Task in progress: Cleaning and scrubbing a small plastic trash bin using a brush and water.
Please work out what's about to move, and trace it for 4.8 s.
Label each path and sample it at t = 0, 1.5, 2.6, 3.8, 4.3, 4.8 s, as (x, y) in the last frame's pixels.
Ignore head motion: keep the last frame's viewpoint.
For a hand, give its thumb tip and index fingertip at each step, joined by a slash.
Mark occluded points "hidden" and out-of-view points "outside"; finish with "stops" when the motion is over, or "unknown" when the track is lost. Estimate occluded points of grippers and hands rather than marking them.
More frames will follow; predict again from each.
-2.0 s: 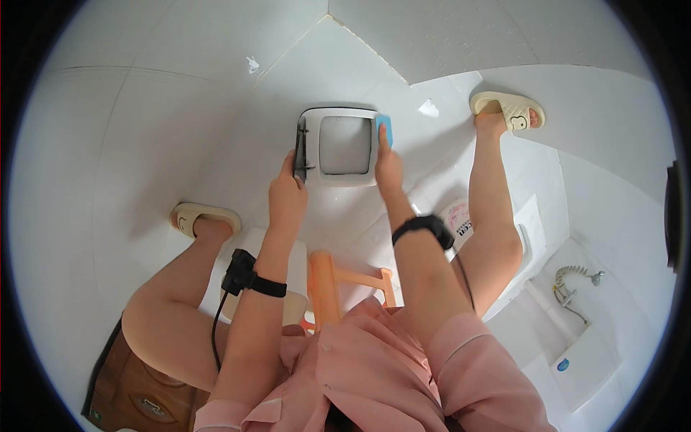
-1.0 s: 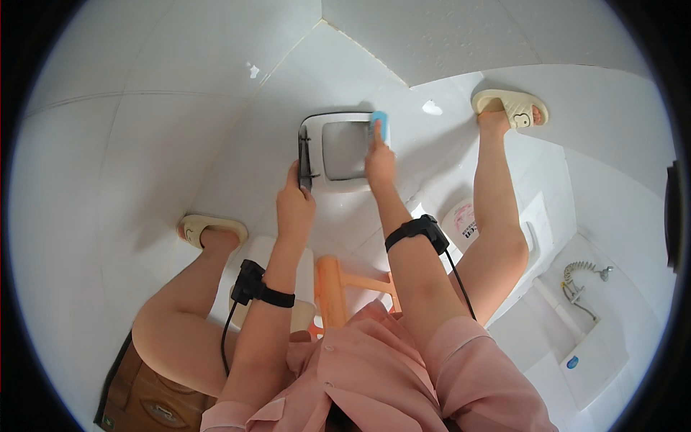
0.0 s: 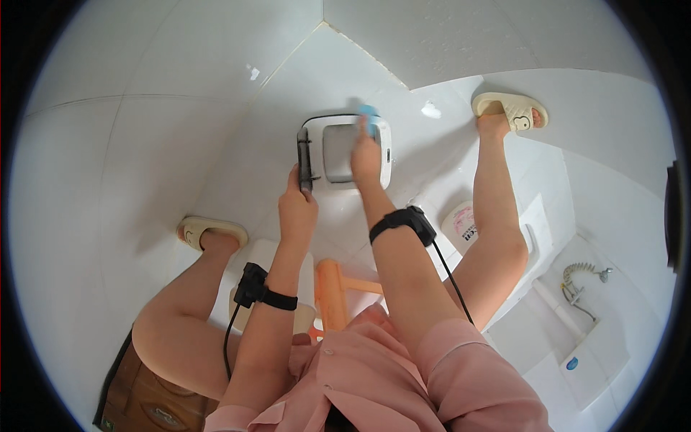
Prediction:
white and black lidded trash bin: (343, 152) (354, 155) (332, 153) (325, 131) (350, 153) (312, 120)
blue scrub brush: (367, 124) (332, 192) (278, 178) (267, 180) (322, 181) hidden
left hand: (302, 190)/(295, 165) (308, 179)/(302, 166) (265, 173)/(291, 174) (247, 169)/(269, 171) (294, 154)/(298, 158) (296, 149)/(291, 144)
right hand: (358, 142)/(363, 116) (330, 218)/(342, 188) (294, 198)/(297, 169) (280, 200)/(274, 169) (327, 201)/(330, 178) unknown

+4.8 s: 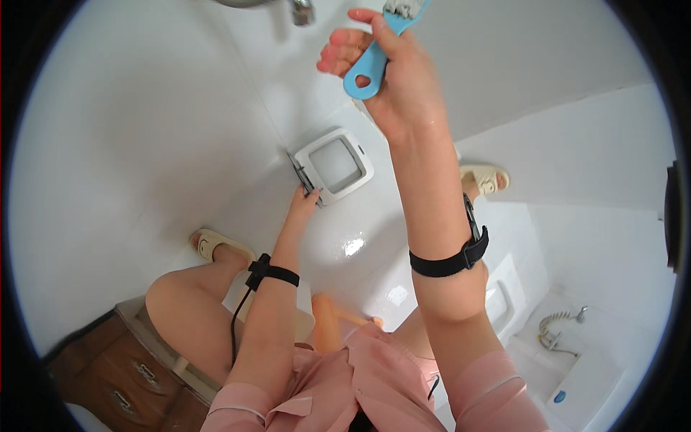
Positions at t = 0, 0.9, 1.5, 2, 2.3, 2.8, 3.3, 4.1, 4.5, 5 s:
white and black lidded trash bin: (333, 165) (326, 178) (326, 178) (326, 178) (326, 178) (326, 178) (298, 180) (332, 184) (344, 178) (346, 177)
blue scrub brush: (382, 45) (324, 112) (348, 172) (329, 137) (329, 134) (330, 109) (324, 120) (394, 235) stops
left hand: (315, 186)/(309, 184) (302, 93)/(317, 102) (315, 91)/(309, 98) (274, 148)/(275, 149) (284, 177)/(282, 177) (294, 184)/(291, 184) (306, 193)/(298, 191) (274, 137)/(270, 141) (274, 138)/(270, 143) (284, 152)/(277, 147)
right hand: (384, 23)/(356, 27) (319, 100)/(307, 108) (331, 170)/(324, 172) (327, 128)/(318, 131) (328, 132)/(320, 130) (323, 108)/(319, 107) (320, 123)/(318, 105) (387, 249)/(379, 238) (386, 249)/(378, 239) (382, 249)/(374, 240)

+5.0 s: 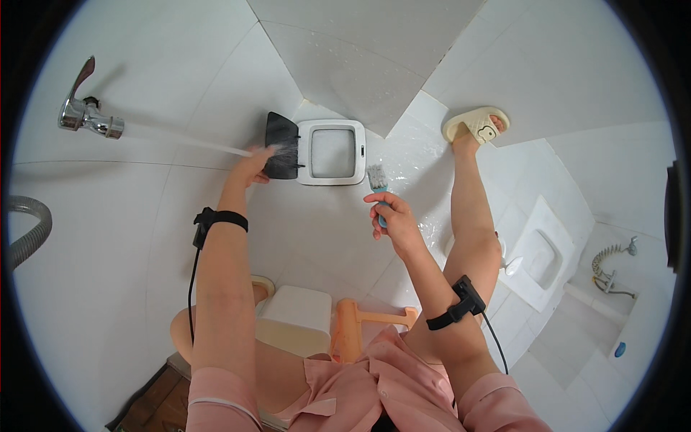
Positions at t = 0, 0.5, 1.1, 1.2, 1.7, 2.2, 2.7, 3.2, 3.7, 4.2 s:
white and black lidded trash bin: (323, 152) (313, 167) (308, 164) (305, 162) (300, 157) (293, 162) (301, 156) (292, 161) (295, 158) (290, 156)
blue scrub brush: (379, 193) (373, 197) (304, 188) (302, 184) (303, 174) (306, 193) (310, 164) (303, 188) (326, 157) (328, 157)
left hand: (269, 152)/(265, 151) (260, 154)/(256, 150) (270, 176)/(265, 172) (269, 178)/(266, 174) stops
right hand: (375, 210)/(365, 203) (374, 215)/(382, 185) (318, 208)/(312, 188) (311, 205)/(302, 185) (311, 205)/(302, 180) (317, 209)/(305, 186) (321, 191)/(307, 167) (318, 206)/(302, 183) (311, 175)/(311, 166) (305, 175)/(311, 174)

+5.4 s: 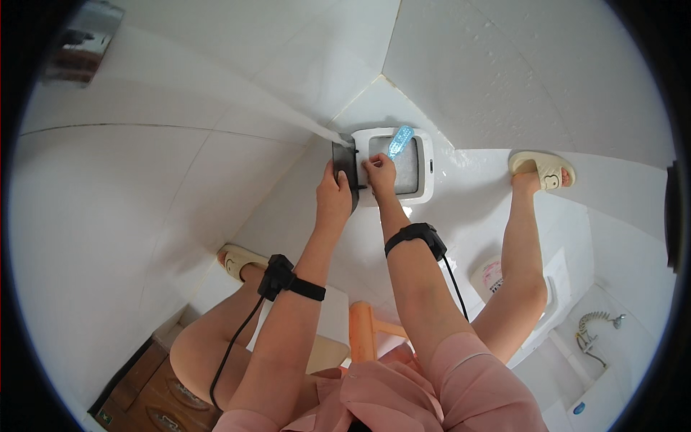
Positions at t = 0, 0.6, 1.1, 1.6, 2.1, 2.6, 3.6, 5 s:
white and black lidded trash bin: (388, 166) (390, 165) (391, 164) (385, 167) (391, 165) (388, 159) (369, 163) (360, 159)
blue scrub brush: (396, 147) (369, 172) (367, 161) (364, 182) (368, 143) (410, 174) (441, 109) (423, 187)
left hand: (340, 171)/(335, 157) (342, 169)/(337, 158) (341, 170)/(335, 158) (337, 172)/(331, 162) (340, 170)/(334, 159) (346, 131)/(337, 135) (342, 170)/(298, 159) (362, 147)/(340, 130)
right hand: (365, 163)/(371, 163) (375, 194)/(366, 167) (370, 187)/(363, 160) (367, 195)/(360, 171) (368, 172)/(366, 148) (400, 196)/(404, 166) (444, 133)/(429, 125) (433, 217)/(435, 186)

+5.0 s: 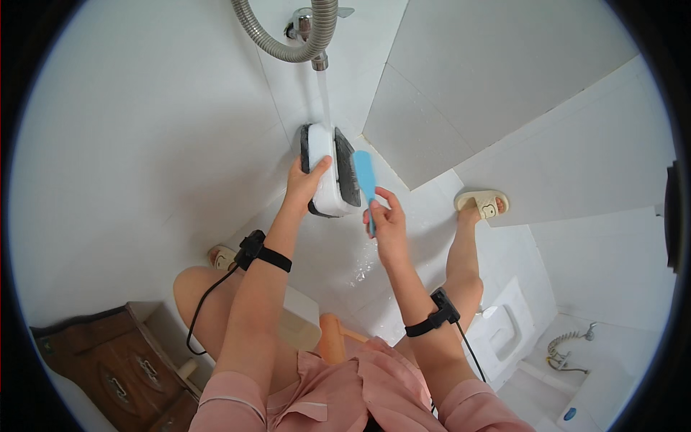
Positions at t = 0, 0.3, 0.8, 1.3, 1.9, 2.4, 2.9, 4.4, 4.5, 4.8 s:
white and black lidded trash bin: (329, 171) (325, 169) (336, 171) (335, 159) (343, 172) (325, 204) (337, 228) (331, 252) (332, 252) (324, 247)
blue scrub brush: (367, 186) (346, 175) (345, 155) (367, 147) (417, 139) (367, 14) (400, 114) (479, 312) (481, 315) (504, 280)
left hand: (331, 160)/(319, 154) (309, 153)/(317, 161) (311, 155)/(324, 164) (314, 148)/(322, 148) (339, 150)/(332, 149) (355, 241)/(353, 215) (346, 267)/(351, 254) (317, 277)/(313, 266) (317, 276)/(313, 265) (295, 270)/(286, 264)
right hand: (374, 203)/(376, 187) (348, 197)/(349, 169) (353, 185)/(351, 160) (364, 163)/(368, 150) (411, 151)/(407, 147) (369, 11)/(364, 7) (402, 140)/(398, 144) (481, 306)/(479, 310) (483, 306)/(481, 311) (516, 281)/(506, 276)

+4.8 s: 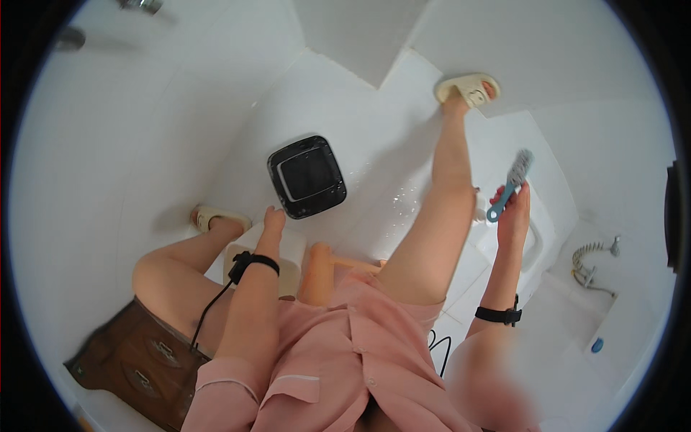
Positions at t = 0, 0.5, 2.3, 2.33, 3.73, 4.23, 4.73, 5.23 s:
white and black lidded trash bin: (307, 176) (333, 175) (335, 160) (340, 163) (291, 200) (305, 182) (304, 181) (292, 180)
blue scrub brush: (511, 185) (351, 191) (306, 139) (317, 127) (286, 149) (350, 142) (296, 135) (239, 193)
left hand: (281, 208)/(273, 204) (306, 185)/(308, 197) (295, 189)/(267, 162) (294, 193)/(267, 164) (264, 243)/(234, 204) (270, 242)/(238, 209) (280, 224)/(270, 210) (278, 225)/(263, 217)
right hand: (526, 185)/(512, 179) (352, 214)/(355, 189) (335, 166)/(311, 139) (333, 167)/(310, 141) (311, 177)/(278, 157) (346, 160)/(361, 137) (314, 150)/(296, 105) (275, 198)/(253, 172)

